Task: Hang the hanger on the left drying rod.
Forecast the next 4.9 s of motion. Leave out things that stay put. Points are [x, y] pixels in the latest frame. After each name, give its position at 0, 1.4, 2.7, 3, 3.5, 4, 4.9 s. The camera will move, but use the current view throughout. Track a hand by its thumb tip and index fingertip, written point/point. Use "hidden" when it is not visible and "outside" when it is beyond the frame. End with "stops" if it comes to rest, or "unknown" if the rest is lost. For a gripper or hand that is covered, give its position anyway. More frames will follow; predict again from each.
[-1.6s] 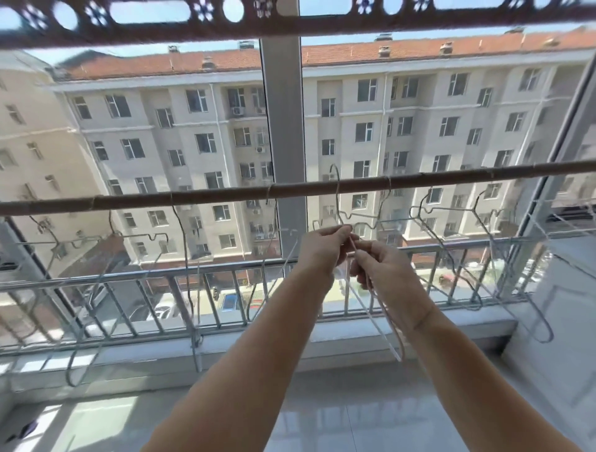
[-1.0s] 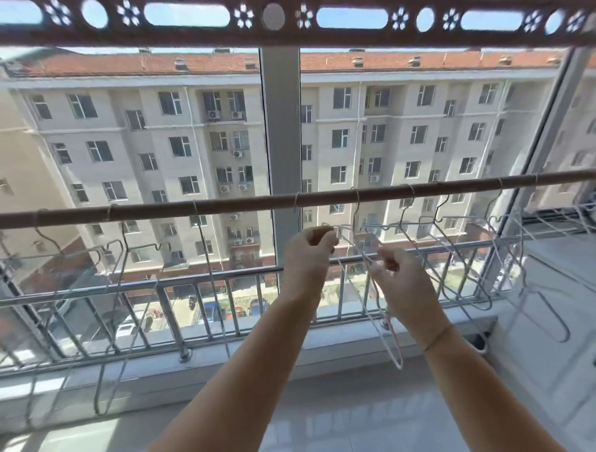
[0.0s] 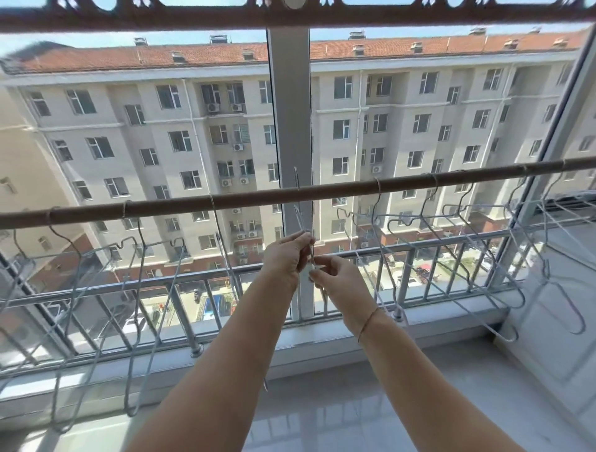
white wire hanger: [307, 252] [325, 353] [315, 248] [312, 267] [315, 269] [208, 280] [208, 280]
white wire hanger: [230, 266] [230, 266] [230, 266] [230, 266] [230, 266] [230, 266] [176, 279]
left hand: [312, 238]/[312, 233] [297, 354]/[309, 355] [332, 230]/[338, 233] [327, 249]/[334, 253] [300, 264]/[306, 265] [152, 263]/[155, 253] [144, 264]/[148, 261]
right hand: [310, 272]/[309, 260] [363, 340]/[359, 334] [344, 258]/[330, 258] [341, 271]/[327, 274] [333, 286]/[336, 268] [189, 313]/[190, 291] [119, 296]/[104, 294]

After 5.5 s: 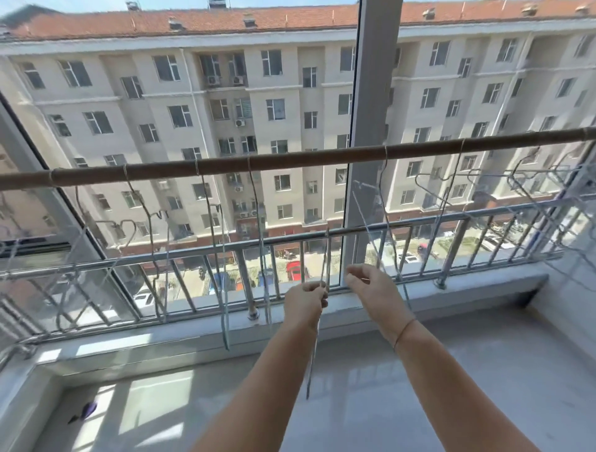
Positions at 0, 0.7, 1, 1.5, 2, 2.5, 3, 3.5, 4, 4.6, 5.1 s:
white wire hanger: [319, 308] [340, 331] [354, 315] [364, 237] [352, 216] [339, 222] [276, 238] stops
white wire hanger: [261, 238] [261, 238] [261, 238] [261, 238] [261, 238] [261, 238] [261, 238] [203, 262] [215, 247] [240, 307] [233, 353]
left hand: [321, 292]/[328, 285] [308, 317]/[321, 316] [353, 302]/[356, 307] [377, 217]/[383, 217] [362, 202]/[365, 196] [345, 209]/[343, 205] [240, 211]/[237, 199] [194, 243]/[202, 241] [207, 215]/[206, 212] [215, 319]/[226, 313] [195, 336]/[200, 332]
right hand: [347, 273]/[345, 266] [376, 333]/[375, 344] [392, 325]/[381, 334] [391, 232]/[375, 237] [372, 211]/[357, 215] [361, 213]/[352, 211] [271, 239]/[270, 215] [165, 282]/[172, 267] [191, 239]/[185, 232] [240, 307]/[246, 284] [259, 350]/[253, 365]

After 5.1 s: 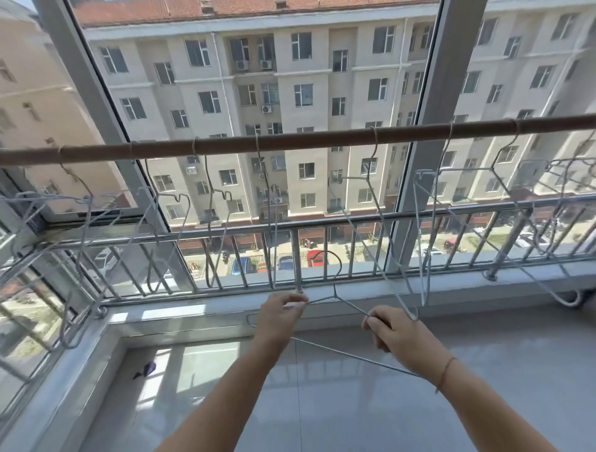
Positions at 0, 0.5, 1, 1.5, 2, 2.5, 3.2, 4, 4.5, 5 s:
white wire hanger: [335, 322] [371, 301] [364, 226] [272, 214] stops
pale pink wire hanger: [270, 219] [270, 219] [270, 219] [270, 219] [270, 219] [262, 225] [266, 252] [259, 315] [263, 275] [263, 215]
left hand: [302, 303]/[308, 300] [371, 275]/[378, 276] [366, 190]/[369, 193] [323, 193]/[320, 188] [192, 192]/[189, 186] [207, 200]/[214, 199] [222, 230]/[227, 224] [213, 302]/[222, 302] [219, 238]/[218, 241] [246, 196]/[250, 191]
right hand: [371, 318]/[367, 331] [377, 301]/[358, 288] [367, 216]/[349, 215] [347, 214]/[360, 188] [222, 231]/[234, 204] [195, 222]/[187, 225] [225, 236]/[215, 236] [259, 310]/[257, 302] [266, 275]/[261, 288] [261, 218]/[255, 213]

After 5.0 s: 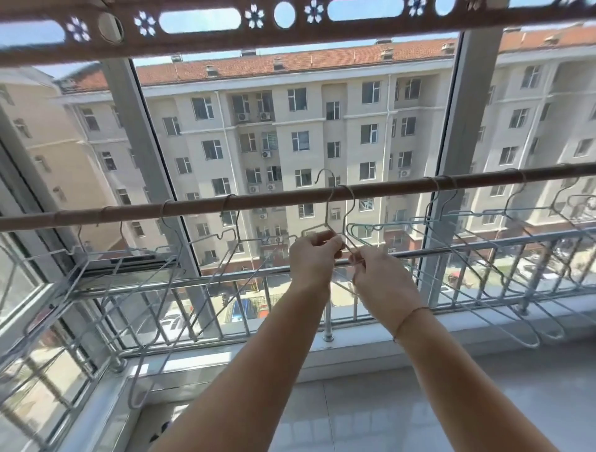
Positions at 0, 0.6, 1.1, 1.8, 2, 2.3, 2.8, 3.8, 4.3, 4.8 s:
gray wire hanger: [237, 266] [237, 266] [240, 271] [239, 262] [258, 285] [260, 328] [266, 352] [274, 261] stops
left hand: [340, 240]/[341, 235] [298, 251]/[295, 245] [242, 263]/[244, 267] [255, 251]/[254, 248] [262, 286]/[264, 281] [251, 328]/[259, 319] [237, 337]/[248, 332] [279, 237]/[282, 240] [245, 252]/[250, 249] [79, 263]/[87, 251]
right hand: [360, 260]/[348, 255] [331, 275]/[336, 245] [256, 286]/[265, 277] [243, 259]/[239, 282] [260, 284]/[258, 300] [274, 317]/[285, 298] [300, 336]/[298, 349] [276, 258]/[267, 267] [268, 276]/[286, 259] [89, 291]/[99, 267]

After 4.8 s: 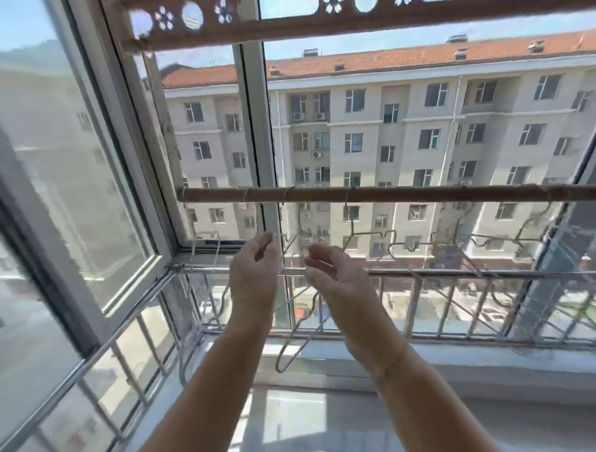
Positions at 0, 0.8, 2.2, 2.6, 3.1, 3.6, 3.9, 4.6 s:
white wire hanger: [282, 270] [300, 250] [319, 348] [331, 293] [318, 267] [296, 262] stops
lavender wire hanger: [253, 266] [253, 266] [253, 266] [253, 266] [253, 266] [253, 266] [251, 282] [256, 313]
left hand: [275, 240]/[273, 229] [305, 234]/[308, 227] [304, 317]/[303, 321] [343, 265]/[348, 267] [328, 243]/[331, 246] [246, 238]/[246, 226] [260, 258]/[265, 263] [267, 290]/[272, 294]
right hand: [302, 269]/[302, 246] [289, 268]/[291, 264] [344, 334]/[332, 347] [344, 283]/[323, 285] [332, 261]/[314, 270] [270, 282]/[278, 254] [240, 289]/[239, 281] [280, 291]/[278, 280]

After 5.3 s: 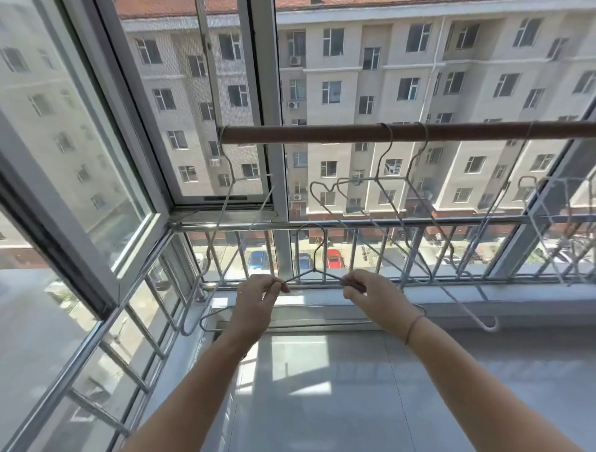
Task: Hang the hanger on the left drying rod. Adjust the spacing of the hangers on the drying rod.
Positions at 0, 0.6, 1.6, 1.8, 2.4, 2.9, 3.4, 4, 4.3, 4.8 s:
pink wire hanger: [414, 224] [414, 224] [414, 224] [414, 224] [414, 224] [414, 224] [414, 224] [413, 219] [415, 219] [432, 228]
white wire hanger: [372, 219] [372, 219] [372, 219] [372, 219] [372, 219] [372, 219] [372, 219] [365, 202] [352, 202] [367, 206]
lavender wire hanger: [314, 296] [353, 248] [329, 222] [324, 225] [306, 223] [306, 216] [326, 204] stops
white wire hanger: [226, 228] [226, 228] [226, 228] [226, 228] [233, 215] [238, 222] stops
left hand: [280, 282]/[292, 289] [357, 230]/[362, 231] [256, 175]/[245, 162] [225, 193]/[211, 180] [228, 202]/[236, 199] [232, 191]/[217, 176] [385, 179]/[367, 167] [359, 196]/[373, 201] [348, 199]/[365, 201] [431, 179]/[425, 157]
right hand: [346, 287]/[340, 286] [363, 253]/[342, 246] [324, 212]/[317, 208] [319, 209]/[315, 209] [298, 201]/[292, 207] [301, 197]/[298, 200] [402, 187]/[413, 186] [397, 199]/[397, 204] [395, 200]/[395, 205] [477, 187]/[486, 175]

